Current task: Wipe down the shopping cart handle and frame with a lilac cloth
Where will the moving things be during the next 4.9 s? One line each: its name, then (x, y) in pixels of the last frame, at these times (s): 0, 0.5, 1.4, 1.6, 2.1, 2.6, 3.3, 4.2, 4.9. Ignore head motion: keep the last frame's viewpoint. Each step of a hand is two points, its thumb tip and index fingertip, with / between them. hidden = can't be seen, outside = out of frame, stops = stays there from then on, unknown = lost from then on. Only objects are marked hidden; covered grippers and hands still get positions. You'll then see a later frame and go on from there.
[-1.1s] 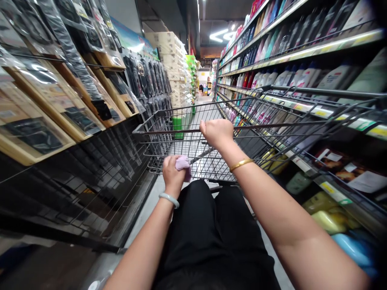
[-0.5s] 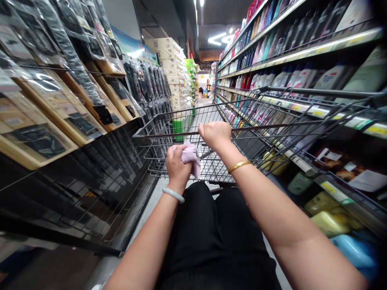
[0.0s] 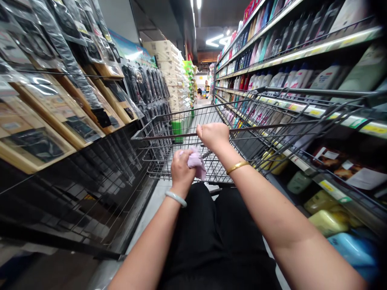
lilac cloth: (196, 162) (198, 163) (201, 167) (209, 156) (203, 161) (191, 158) (188, 159) (179, 130) (194, 131)
metal wire shopping cart: (230, 145) (229, 145) (229, 145) (229, 145) (229, 145) (228, 145) (228, 144) (217, 142) (212, 140)
left hand: (190, 163)/(193, 154) (194, 165)/(198, 157) (197, 170)/(202, 161) (203, 161)/(208, 152) (198, 164)/(203, 155) (189, 159)/(190, 149) (188, 158)/(182, 150) (152, 129)/(153, 139) (155, 127)/(153, 143)
right hand: (199, 125)/(204, 133) (199, 125)/(204, 133) (198, 126)/(204, 134) (199, 126)/(204, 133) (198, 126)/(204, 133) (199, 125)/(204, 134) (197, 127)/(200, 132) (179, 130)/(179, 125) (184, 125)/(189, 121)

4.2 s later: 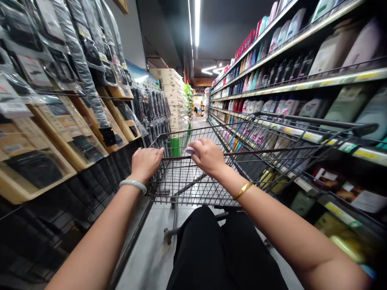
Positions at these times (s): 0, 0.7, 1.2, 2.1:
lilac cloth: (190, 150) (203, 151) (215, 143) (221, 168)
metal wire shopping cart: (229, 163) (221, 160) (214, 152) (221, 156)
left hand: (163, 149)/(161, 158) (164, 146)/(159, 161) (180, 145)/(174, 155) (206, 154)/(196, 162)
right hand: (191, 150)/(190, 146) (195, 145)/(198, 140) (209, 135)/(213, 135) (224, 165)/(227, 164)

